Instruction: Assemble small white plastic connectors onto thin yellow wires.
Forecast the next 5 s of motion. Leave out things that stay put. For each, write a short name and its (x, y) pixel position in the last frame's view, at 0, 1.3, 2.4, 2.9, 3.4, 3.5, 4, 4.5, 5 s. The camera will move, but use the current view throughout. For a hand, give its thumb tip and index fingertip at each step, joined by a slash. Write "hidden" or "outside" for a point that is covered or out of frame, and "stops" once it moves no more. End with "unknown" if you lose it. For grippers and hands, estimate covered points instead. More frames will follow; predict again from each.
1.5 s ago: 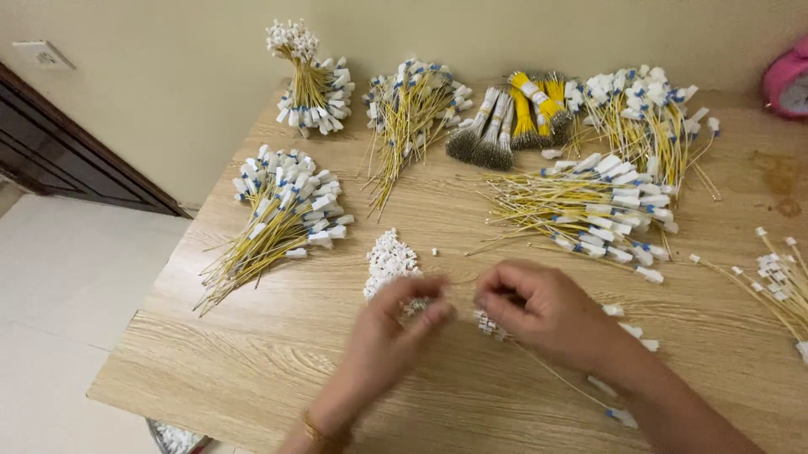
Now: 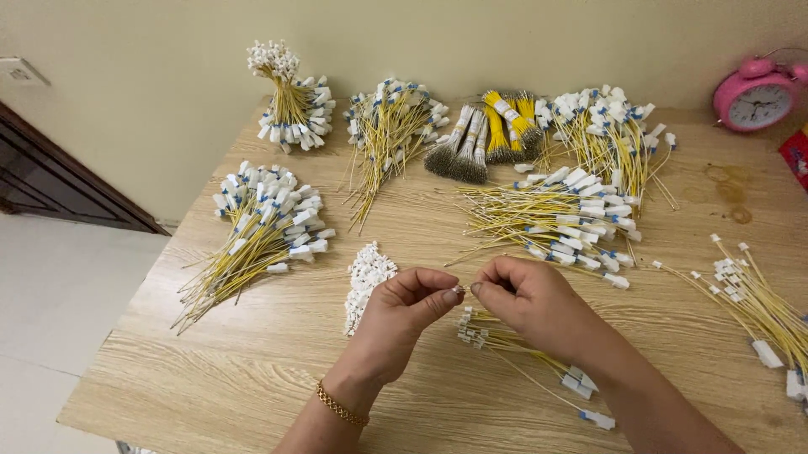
thin yellow wire with white and blue plug: (524, 315) (526, 310) (540, 307) (540, 307) hidden hidden hidden hidden hidden
thin yellow wire with white and blue plug: (558, 262) (558, 262) (523, 239) (557, 261) (505, 301) (515, 284) (516, 296) (513, 299) (505, 291)
left hand: (452, 298)/(454, 288) (453, 295)/(456, 285) (473, 318)/(483, 305) (485, 328)/(491, 307) (486, 313)/(488, 321) (453, 307)/(455, 304) (448, 294)/(446, 294) (445, 296)/(444, 301) (374, 229)/(362, 228)
right hand: (480, 292)/(476, 303) (473, 293)/(473, 302) (568, 255)/(568, 245) (619, 279)/(620, 279) (556, 301)/(559, 291) (585, 285)/(586, 263) (463, 292)/(461, 293) (466, 297)/(463, 296) (470, 280)/(467, 286)

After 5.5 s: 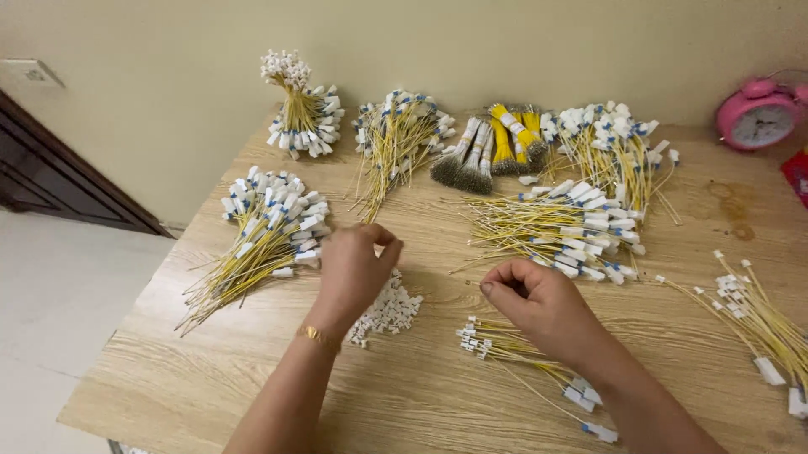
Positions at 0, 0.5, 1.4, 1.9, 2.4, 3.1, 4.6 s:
thin yellow wire with white and blue plug: (524, 306) (531, 310) (535, 310) (551, 322) (544, 325) hidden hidden
thin yellow wire with white and blue plug: hidden hidden hidden hidden (516, 247) (519, 297) (526, 311)
small white plastic connector: (395, 242) (471, 291) (477, 297) hidden hidden hidden hidden
left hand: (398, 247)/(393, 247) (467, 301)/(475, 293) (467, 297)/(475, 291) (488, 309)/(495, 302) (490, 321)/(492, 310) (527, 313)/(526, 315) (462, 303)/(468, 283)
right hand: (488, 294)/(486, 293) (494, 297)/(489, 301) (494, 309)/(492, 315) (513, 306)/(516, 321) (561, 270)/(568, 258) (555, 315)/(550, 298) (487, 299)/(484, 305)

